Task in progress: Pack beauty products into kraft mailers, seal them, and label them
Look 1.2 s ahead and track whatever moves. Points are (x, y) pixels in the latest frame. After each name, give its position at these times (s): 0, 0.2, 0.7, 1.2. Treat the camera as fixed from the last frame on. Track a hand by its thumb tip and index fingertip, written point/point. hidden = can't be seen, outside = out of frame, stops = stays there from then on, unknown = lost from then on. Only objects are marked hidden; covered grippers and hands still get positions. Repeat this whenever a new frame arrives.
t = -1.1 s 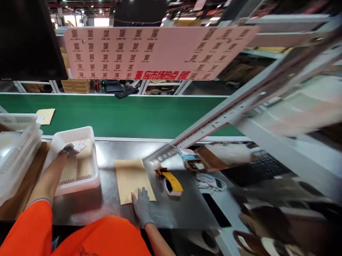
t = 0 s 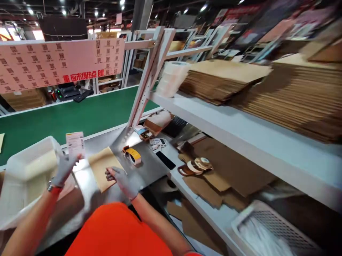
white printed shipping label: (75, 144) (107, 159) (123, 164) (128, 166)
left hand: (80, 154)/(78, 158) (116, 166)/(116, 171) (132, 171)/(130, 174) (138, 173)/(136, 176)

